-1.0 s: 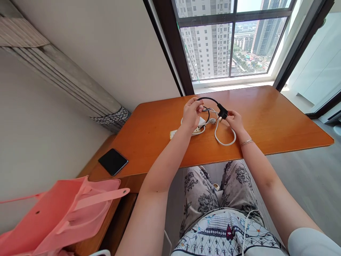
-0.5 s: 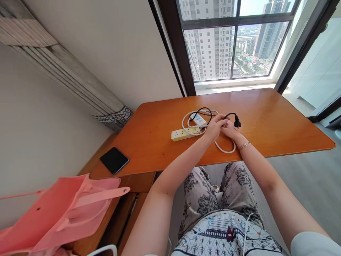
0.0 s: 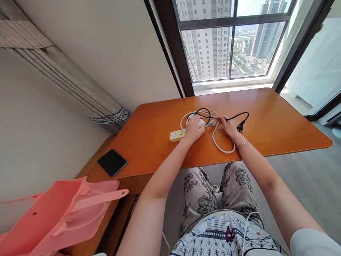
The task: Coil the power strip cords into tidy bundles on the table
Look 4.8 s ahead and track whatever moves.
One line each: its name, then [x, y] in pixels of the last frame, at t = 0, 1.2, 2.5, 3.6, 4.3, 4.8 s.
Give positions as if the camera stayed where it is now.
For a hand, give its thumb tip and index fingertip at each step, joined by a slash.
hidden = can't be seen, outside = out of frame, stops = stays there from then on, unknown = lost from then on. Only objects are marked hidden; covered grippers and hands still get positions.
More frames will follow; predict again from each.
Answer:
yellow power strip with black cord: [181, 134] [189, 132] [216, 129] [214, 133] [215, 135] [214, 136]
left hand: [202, 125]/[205, 119] [198, 137]/[196, 129] [190, 135]/[189, 139] [192, 119]/[187, 110] [188, 128]/[191, 121] [190, 129]/[193, 118]
right hand: [218, 117]/[217, 119] [206, 119]/[206, 116] [219, 115]/[221, 113] [205, 155]/[197, 146] [231, 111]/[233, 110] [222, 93]/[226, 92]

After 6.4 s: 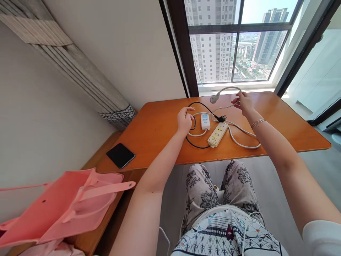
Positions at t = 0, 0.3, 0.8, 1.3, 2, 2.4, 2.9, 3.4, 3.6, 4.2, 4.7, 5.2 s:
yellow power strip with black cord: [218, 134] [218, 134] [217, 134] [217, 134] [287, 102] [264, 118] [229, 134] [211, 138] [207, 139] [203, 132] [208, 136] [202, 146]
left hand: [189, 115]/[195, 111] [179, 108]/[181, 97] [176, 106]/[181, 97] [172, 102]/[177, 97] unknown
right hand: [238, 88]/[237, 95] [246, 101]/[245, 104] [236, 111]/[242, 106] [218, 142]/[208, 139] [289, 92]/[289, 94] [264, 107]/[262, 106] [220, 136]/[228, 121] [217, 125]/[223, 111] [212, 124]/[215, 109] [220, 115]/[225, 104] [212, 122]/[206, 119] [218, 125]/[210, 112]

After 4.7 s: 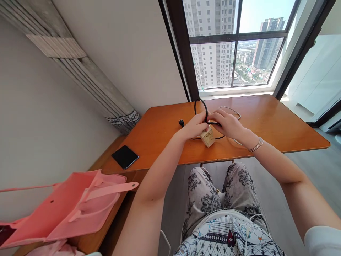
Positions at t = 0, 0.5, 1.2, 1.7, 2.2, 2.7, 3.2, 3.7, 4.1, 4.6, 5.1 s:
yellow power strip with black cord: [207, 137] [202, 145] [207, 146] [206, 146] [207, 147] [210, 146] [210, 142] [216, 143] [216, 141] [214, 145] [216, 145]
left hand: [206, 127]/[206, 121] [214, 125]/[211, 124] [202, 114]/[204, 116] [205, 105]/[203, 117] [210, 106]/[210, 116] [200, 103]/[197, 116] [189, 98]/[192, 113] [197, 105]/[200, 117] [197, 108]/[202, 117] [194, 117]/[186, 119] [193, 127]/[198, 132]
right hand: [211, 123]/[206, 121] [216, 126]/[209, 114] [213, 107]/[213, 115] [210, 105]/[207, 111] [209, 106]/[217, 114] [214, 110]/[215, 116] [211, 115]/[206, 122] [215, 110]/[211, 117] [216, 115]/[211, 121] [211, 122]/[204, 129] [215, 119]/[210, 127]

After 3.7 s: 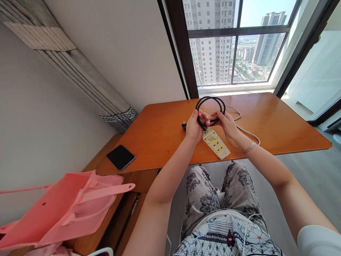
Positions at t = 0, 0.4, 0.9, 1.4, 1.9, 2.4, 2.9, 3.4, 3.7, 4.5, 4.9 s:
yellow power strip with black cord: [216, 144] [216, 142] [214, 146] [216, 146] [217, 149] [218, 152] [211, 167] [210, 166] [207, 158] [198, 150] [188, 137]
left hand: [197, 104]/[199, 116] [197, 107]/[202, 116] [193, 116]/[185, 118] [192, 127]/[197, 132] [196, 121]/[195, 122] [196, 121]/[197, 128] [206, 123]/[204, 130] [206, 118]/[205, 127] [204, 106]/[207, 118] [212, 99]/[205, 111] [195, 90]/[191, 101]
right hand: [215, 109]/[212, 117] [216, 115]/[211, 121] [211, 122]/[204, 129] [216, 119]/[210, 126] [213, 122]/[210, 130] [211, 127]/[211, 127] [212, 122]/[213, 120] [212, 119]/[217, 123] [214, 109]/[218, 114] [198, 105]/[206, 111] [221, 99]/[223, 105]

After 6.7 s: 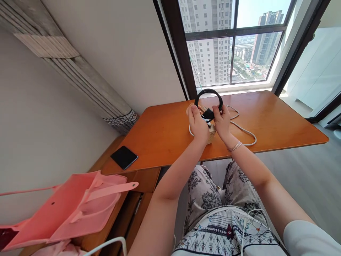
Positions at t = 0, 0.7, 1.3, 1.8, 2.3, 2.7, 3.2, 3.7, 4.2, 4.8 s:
yellow power strip with black cord: [210, 132] [206, 134] [205, 139] [223, 124] [222, 130] [222, 132] stops
left hand: [189, 102]/[198, 107] [193, 95]/[200, 108] [188, 101]/[198, 116] unknown
right hand: [213, 105]/[215, 111] [208, 118]/[213, 118] [208, 134]/[200, 143] [215, 130]/[219, 125] [218, 133]/[219, 128] [220, 135]/[221, 131] [217, 134]/[220, 131] [218, 134]/[222, 133] [219, 134]/[222, 132] [220, 135]/[223, 130]

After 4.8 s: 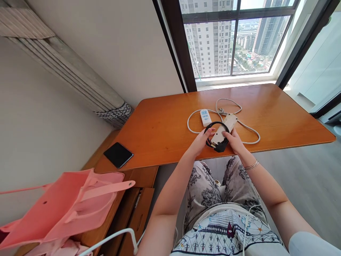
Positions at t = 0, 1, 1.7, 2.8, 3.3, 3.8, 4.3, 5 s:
yellow power strip with black cord: [224, 131] [227, 128] [221, 124] [227, 136] [228, 140] [233, 152] [228, 151] [228, 145]
left hand: [211, 126]/[215, 130] [218, 135]/[215, 136] [219, 136]/[216, 133] [206, 146]/[216, 134] [206, 147]/[217, 138] [215, 151]/[224, 149] [208, 137]/[214, 129] [217, 134]/[216, 132]
right hand: [222, 131]/[225, 126] [221, 135]/[226, 125] [221, 132]/[231, 126] [230, 133]/[227, 131] [238, 131]/[230, 133] [228, 151]/[220, 142] [222, 148]/[220, 141] [222, 141]/[224, 134]

